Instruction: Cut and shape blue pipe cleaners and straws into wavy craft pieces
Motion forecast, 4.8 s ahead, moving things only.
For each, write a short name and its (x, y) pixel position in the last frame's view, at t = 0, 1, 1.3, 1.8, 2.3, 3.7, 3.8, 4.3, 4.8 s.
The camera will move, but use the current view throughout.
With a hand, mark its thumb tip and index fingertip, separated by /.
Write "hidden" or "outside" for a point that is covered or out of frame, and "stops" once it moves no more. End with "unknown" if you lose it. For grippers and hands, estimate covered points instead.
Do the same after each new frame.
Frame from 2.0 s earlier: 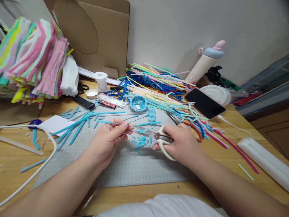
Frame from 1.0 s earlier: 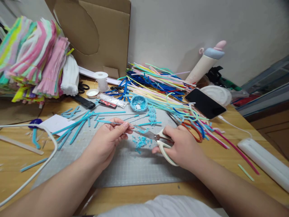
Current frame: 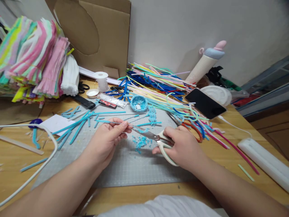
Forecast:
white-handled scissors: (158, 138) (164, 131) (161, 133) (159, 133) (158, 136) stops
trimmed blue pipe cleaner: (122, 125) (116, 122) (118, 122) (118, 125) (118, 125) (120, 126) stops
left hand: (130, 121)/(127, 125) (128, 118)/(123, 120) (134, 125)/(125, 121) (134, 126)/(129, 125) (135, 127)/(131, 126) stops
right hand: (156, 146)/(168, 144) (161, 136)/(172, 138) (159, 139)/(171, 139) (159, 140)/(167, 136) (157, 142)/(165, 138) (156, 145)/(165, 143) (156, 145)/(165, 142) stops

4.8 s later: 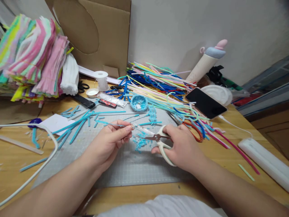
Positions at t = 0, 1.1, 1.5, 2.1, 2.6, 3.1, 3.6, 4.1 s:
white-handled scissors: (157, 137) (158, 138) (157, 137) (158, 137) (166, 130) (159, 134) (158, 136) (158, 138)
right hand: (157, 144)/(165, 140) (156, 146)/(167, 143) (156, 144)/(165, 140) (156, 144)/(168, 142) (160, 138)/(173, 136) (158, 141)/(168, 138) stops

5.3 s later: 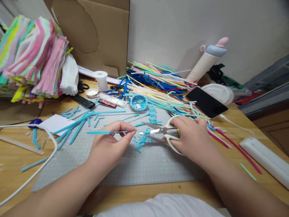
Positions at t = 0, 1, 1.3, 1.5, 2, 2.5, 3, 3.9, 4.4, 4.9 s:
white-handled scissors: (164, 131) (159, 135) (159, 135) (158, 137) (158, 134) (157, 136) (157, 137) (157, 137) (159, 136) (165, 128)
trimmed blue pipe cleaner: (116, 132) (116, 125) (116, 126) (114, 126) (117, 127) (121, 127) (121, 127) (121, 128) (119, 127) (115, 125)
left hand: (134, 131)/(134, 132) (133, 125)/(129, 126) (134, 125)/(130, 126) (133, 125)/(129, 126) (134, 127)/(131, 128) (134, 128)/(133, 129) (134, 128)/(133, 128) (133, 128)/(132, 128) (132, 126)/(131, 126) (133, 125)/(131, 126)
right hand: (167, 135)/(171, 128) (161, 140)/(169, 138) (162, 140)/(167, 136) (159, 141)/(166, 136) (160, 139)/(166, 136) (159, 140)/(165, 135) (159, 141)/(167, 138) (160, 141)/(167, 138) (160, 139)/(169, 139) (160, 136)/(170, 129)

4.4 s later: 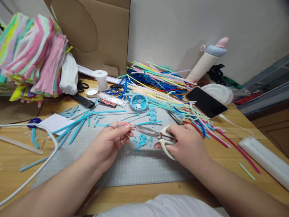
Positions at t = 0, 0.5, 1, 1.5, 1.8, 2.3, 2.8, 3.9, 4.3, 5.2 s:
white-handled scissors: (158, 136) (165, 128) (158, 133) (158, 134) (158, 134) (157, 136) (158, 136) (158, 137) (158, 136) (162, 133)
trimmed blue pipe cleaner: (119, 127) (115, 124) (116, 125) (119, 126) (119, 126) (120, 126) (120, 127) (119, 126) (119, 125) (113, 116)
left hand: (132, 126)/(131, 126) (133, 124)/(131, 126) (134, 125)/(133, 128) (133, 124)/(134, 128) (133, 125)/(134, 128) (133, 125)/(133, 127) (133, 125)/(133, 128) (133, 125)/(133, 128) (132, 124)/(132, 128) (125, 115)/(121, 115)
right hand: (160, 139)/(169, 139) (160, 136)/(170, 129) (161, 137)/(166, 134) (163, 136)/(166, 134) (162, 136)/(166, 135) (160, 139)/(164, 135) (160, 139)/(166, 137) (158, 141)/(167, 138) (159, 140)/(168, 139) (159, 141)/(169, 138)

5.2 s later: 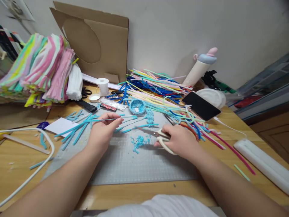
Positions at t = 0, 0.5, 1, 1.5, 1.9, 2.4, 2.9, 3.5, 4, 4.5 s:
white-handled scissors: (158, 135) (151, 142) (151, 143) (151, 142) (152, 139) (157, 133) (161, 131) (153, 135) (152, 137) (152, 139)
trimmed blue pipe cleaner: (113, 119) (124, 113) (125, 117) hidden hidden hidden (118, 116) stops
blue pipe cleaner: (144, 126) (144, 126) (144, 126) (144, 126) (144, 127) (139, 125) (132, 125) (134, 129) (134, 131) (132, 127)
left hand: (123, 118)/(120, 118) (132, 115)/(137, 115) (116, 120)/(135, 114) (118, 127)/(133, 126) (131, 129)/(130, 130) (125, 127)/(125, 129) (123, 126)/(121, 126) (129, 129)/(125, 129) (127, 129)/(124, 128) (124, 126)/(121, 125)
right hand: (155, 142)/(165, 140) (151, 152)/(159, 145) (150, 153)/(159, 146) (151, 151)/(160, 145) (152, 147)/(160, 142) (155, 140)/(164, 135) (158, 136)/(165, 131) (153, 141)/(159, 136) (150, 145)/(160, 142) (148, 149)/(161, 144)

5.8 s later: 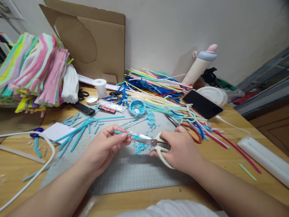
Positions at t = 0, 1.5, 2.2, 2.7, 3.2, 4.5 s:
blue pipe cleaner: (135, 137) (138, 138) (139, 138) (138, 141) (131, 131) (136, 135)
left hand: (129, 134)/(125, 133) (128, 133)/(127, 133) (129, 135)/(128, 135) (129, 131)/(124, 135) (121, 125)/(116, 130) (123, 133)/(124, 132)
right hand: (155, 149)/(164, 146) (150, 155)/(163, 148) (151, 154)/(163, 149) (155, 147)/(165, 143) (155, 147)/(163, 145) (156, 144)/(163, 145)

